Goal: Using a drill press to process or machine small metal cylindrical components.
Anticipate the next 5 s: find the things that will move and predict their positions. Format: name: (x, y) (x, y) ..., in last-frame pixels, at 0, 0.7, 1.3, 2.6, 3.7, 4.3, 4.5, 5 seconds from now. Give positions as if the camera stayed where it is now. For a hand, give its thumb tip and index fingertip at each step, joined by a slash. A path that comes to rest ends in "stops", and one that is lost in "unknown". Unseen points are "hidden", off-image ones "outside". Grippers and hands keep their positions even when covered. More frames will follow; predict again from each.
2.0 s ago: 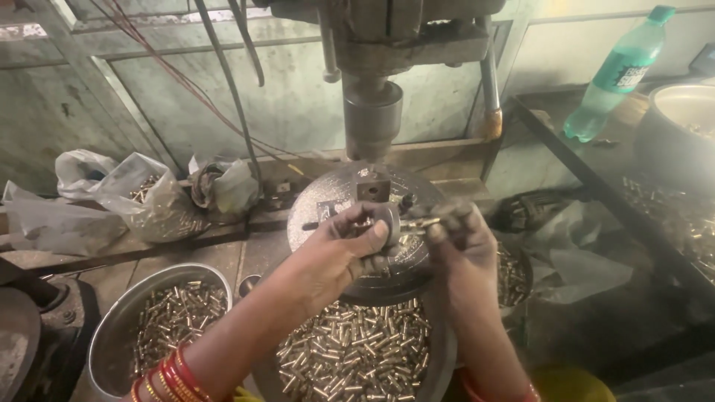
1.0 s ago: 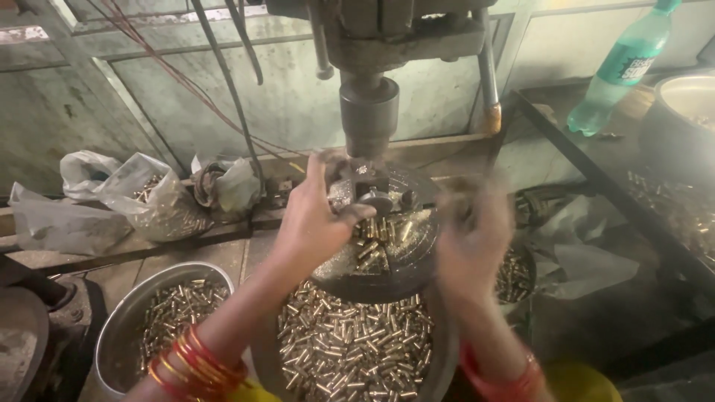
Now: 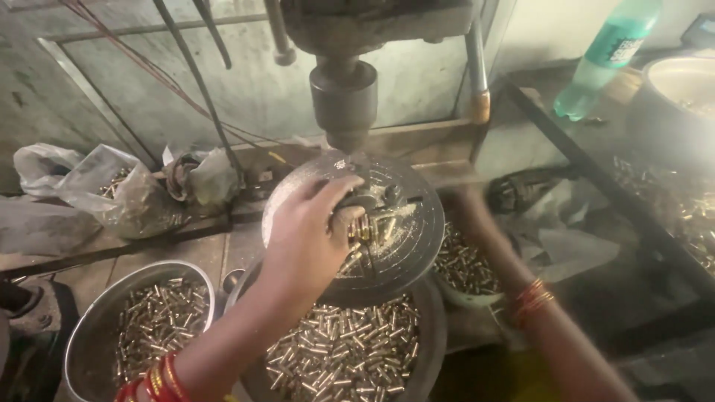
round metal holder disc: (357, 205) (328, 218) (367, 224) (355, 208) (346, 213) (315, 221) (347, 223) (333, 219)
drill press feed lever with orange tip: (477, 73) (477, 73) (477, 73) (476, 50) (463, 76) stops
small brass pin: hidden hidden hidden hidden hidden (454, 198) (405, 212) hidden
left hand: (357, 211)/(355, 185) (335, 225)/(336, 200) (371, 237)/(386, 209) (348, 210)/(312, 148) (357, 220)/(353, 195) (315, 226)/(331, 202) (346, 226)/(365, 205) (330, 228)/(333, 212)
right hand: (447, 197)/(440, 201) (457, 231)/(454, 221) (419, 211)/(413, 204) (444, 56)/outside (418, 247)/(423, 245) (468, 204)/(463, 196) (421, 215)/(420, 202) (385, 225)/(381, 201)

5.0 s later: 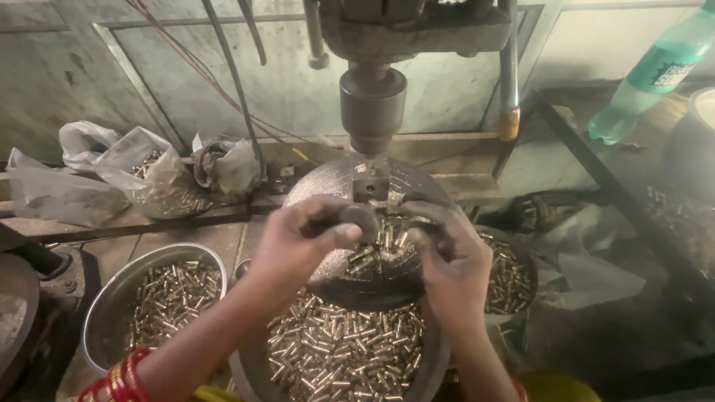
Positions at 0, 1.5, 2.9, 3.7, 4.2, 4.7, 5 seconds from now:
round metal holder disc: (357, 222) (397, 226) (368, 202) (361, 226) (348, 213) (363, 208) (373, 217)
small brass pin: hidden hidden hidden hidden (500, 245) (445, 226) (400, 217)
left hand: (353, 231)/(357, 215) (382, 234)/(369, 157) (377, 210)/(374, 182) (365, 241)/(373, 214) (347, 217)/(349, 192) (359, 212)/(376, 195) (367, 215)/(377, 210)
right hand: (409, 233)/(408, 209) (518, 56)/(516, 48) (466, 252)/(474, 230) (467, 271)/(469, 253) (486, 262)/(485, 252) (454, 233)/(460, 212) (412, 225)/(417, 208)

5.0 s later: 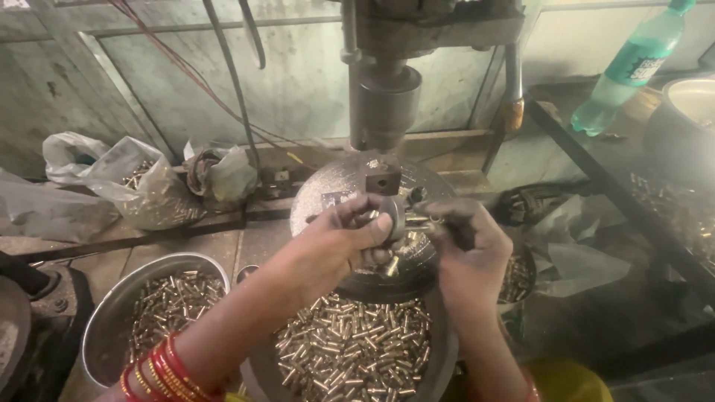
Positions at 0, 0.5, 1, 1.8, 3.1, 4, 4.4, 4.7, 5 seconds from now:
round metal holder disc: (389, 220) (372, 210) (377, 199) (387, 200) (378, 209) (382, 194) (382, 191) (383, 211) (369, 194)
drill press feed lever with orange tip: (513, 80) (513, 80) (513, 80) (513, 80) (513, 80) (513, 80) (503, 53) (501, 60) (499, 65)
left hand: (383, 219)/(393, 213) (366, 207)/(372, 201) (376, 202)/(346, 133) (382, 204)/(368, 175) (375, 207)/(393, 198) (359, 199)/(366, 178) (377, 193)/(346, 136) (366, 210)/(338, 168) (367, 196)/(352, 164)
right hand: (429, 227)/(434, 209) (490, 235)/(486, 227) (526, 115)/(558, 82) (472, 136)/(473, 122) (428, 209)/(429, 197) (425, 220)/(414, 205) (466, 54)/(499, 29) (477, 40)/(478, 37) (478, 80)/(476, 88)

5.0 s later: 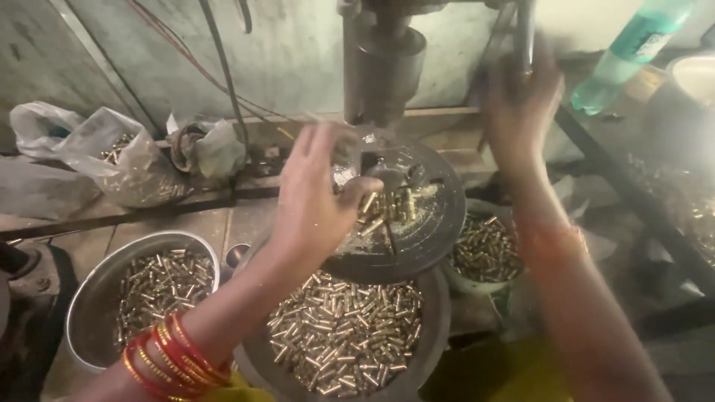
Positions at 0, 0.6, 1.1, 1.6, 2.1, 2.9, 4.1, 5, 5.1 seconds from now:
round metal holder disc: (378, 180) (382, 185) (366, 195) (383, 197) (378, 186) (386, 191) (352, 187) (370, 181) (373, 177)
small brass pin: hidden hidden (487, 187) (408, 200) hidden hidden hidden hidden hidden
left hand: (375, 181)/(360, 148) (391, 193)/(395, 174) (368, 204)/(383, 183) (376, 195)/(391, 200) (365, 190)/(365, 177) (379, 188)/(333, 130) (353, 193)/(362, 172) (356, 183)/(368, 169) (356, 194)/(363, 163)
right hand: (492, 57)/(489, 66) (462, 245)/(462, 244) (488, 199)/(489, 185) (428, 203)/(419, 185) (420, 199)/(415, 179) (490, 8)/outside (476, 205)/(474, 201) (416, 194)/(412, 176) (416, 194)/(410, 178)

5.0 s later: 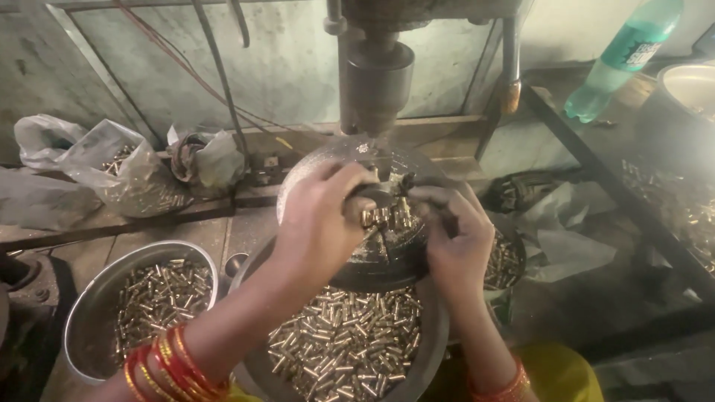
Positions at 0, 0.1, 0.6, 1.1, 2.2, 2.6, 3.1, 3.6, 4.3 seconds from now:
round metal holder disc: (375, 195) (378, 191) (379, 192) (377, 189) (359, 202) (380, 201) (364, 190) (379, 185) (393, 203)
drill press feed lever with orange tip: (511, 63) (511, 63) (506, 40) (503, 26) (514, 57) stops
small brass pin: hidden hidden hidden hidden (484, 211) (408, 203) hidden hidden hidden
left hand: (361, 198)/(373, 184) (361, 208)/(368, 178) (376, 193)/(344, 130) (375, 188)/(340, 146) (366, 209)/(365, 179) (375, 198)/(389, 187) (359, 198)/(358, 177) (355, 194)/(353, 168) (384, 200)/(350, 158)
right hand: (420, 208)/(416, 191) (420, 208)/(415, 193) (470, 37)/(481, 12) (476, 43)/(473, 39) (494, 218)/(494, 207) (419, 207)/(417, 192) (424, 207)/(424, 177) (426, 206)/(419, 188) (490, 36)/(489, 29)

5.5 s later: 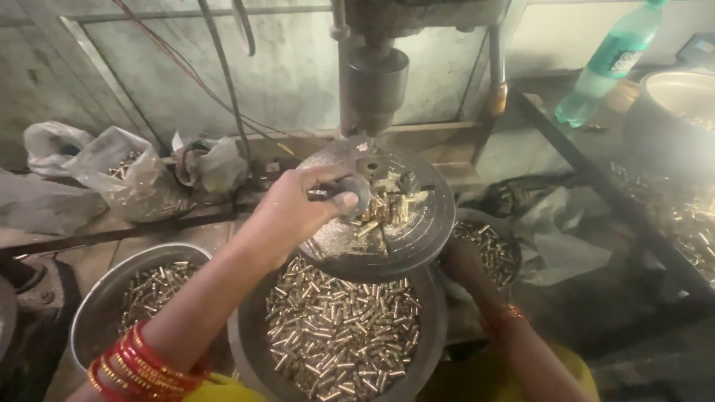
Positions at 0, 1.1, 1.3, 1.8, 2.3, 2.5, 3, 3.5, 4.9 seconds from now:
round metal holder disc: (353, 195) (365, 196) (359, 191) (371, 182) (380, 199) (371, 185) (368, 182) (340, 202) (363, 178)
drill press feed lever with orange tip: (497, 65) (497, 65) (497, 65) (497, 65) (495, 65) (494, 65) (479, 60) stops
left hand: (356, 201)/(351, 172) (357, 205)/(366, 181) (351, 191)/(362, 176) (362, 181)/(331, 127) (372, 197)/(332, 157) (367, 188)/(350, 157) (374, 191)/(372, 171) (344, 207)/(352, 184) (360, 178)/(326, 124)
right hand: (440, 255)/(439, 247) (412, 201)/(411, 183) (415, 201)/(411, 189) (467, 78)/(512, 41) (470, 37)/(472, 25) (465, 95)/(471, 86) (452, 252)/(452, 248) (467, 210)/(465, 198) (461, 123)/(496, 92)

